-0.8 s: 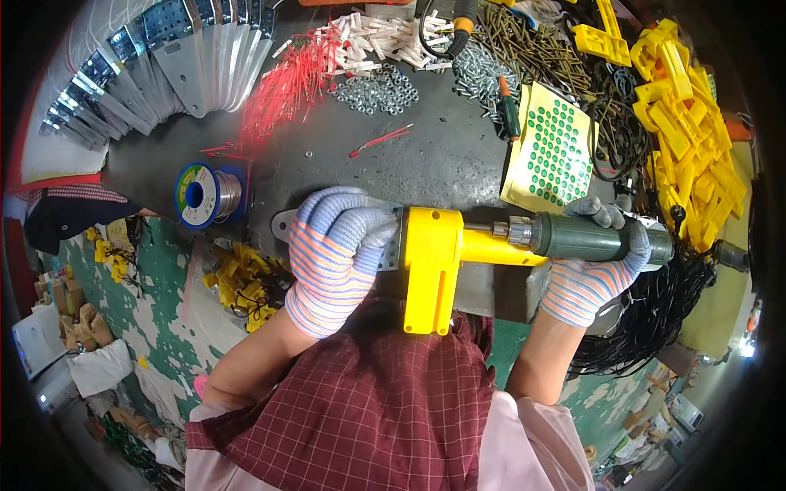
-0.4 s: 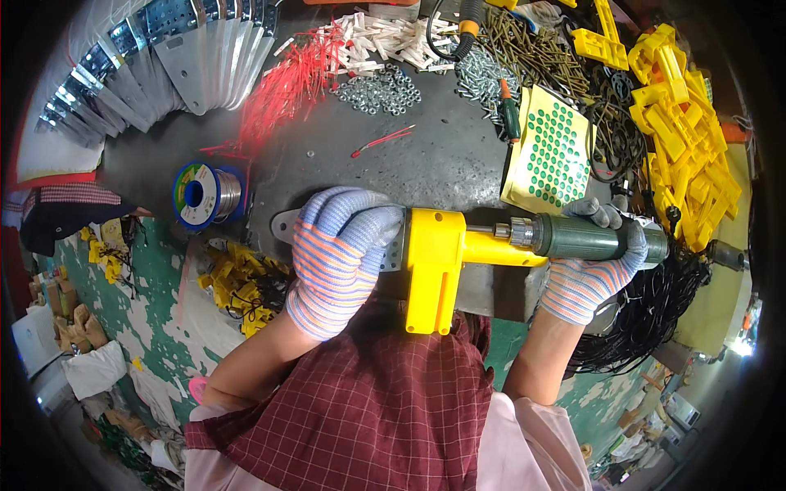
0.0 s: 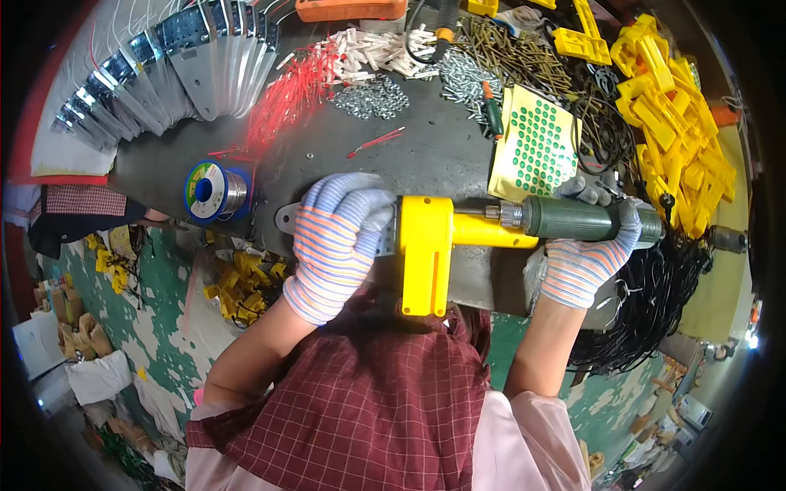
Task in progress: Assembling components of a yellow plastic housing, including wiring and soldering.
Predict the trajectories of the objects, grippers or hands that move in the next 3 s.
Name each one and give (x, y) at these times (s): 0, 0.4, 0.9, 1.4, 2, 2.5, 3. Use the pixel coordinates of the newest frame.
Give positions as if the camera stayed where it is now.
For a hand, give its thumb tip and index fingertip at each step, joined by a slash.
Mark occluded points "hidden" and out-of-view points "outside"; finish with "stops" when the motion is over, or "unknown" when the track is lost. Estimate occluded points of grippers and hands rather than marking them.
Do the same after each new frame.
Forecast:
green electric screwdriver: (567, 220) (566, 258) (555, 253) (555, 249) (560, 247) stops
left hand: (383, 212)/(382, 197) (393, 255)/(379, 231) (392, 253)/(382, 232) (345, 133)/(356, 117) (373, 257)/(366, 246) (378, 253)/(373, 243) (376, 255)/(374, 241)
right hand: (632, 203)/(614, 182) (637, 252)/(618, 216) (627, 241)/(606, 214) (623, 236)/(604, 204) (626, 229)/(602, 210) (626, 235)/(605, 210) (627, 240)/(608, 208)

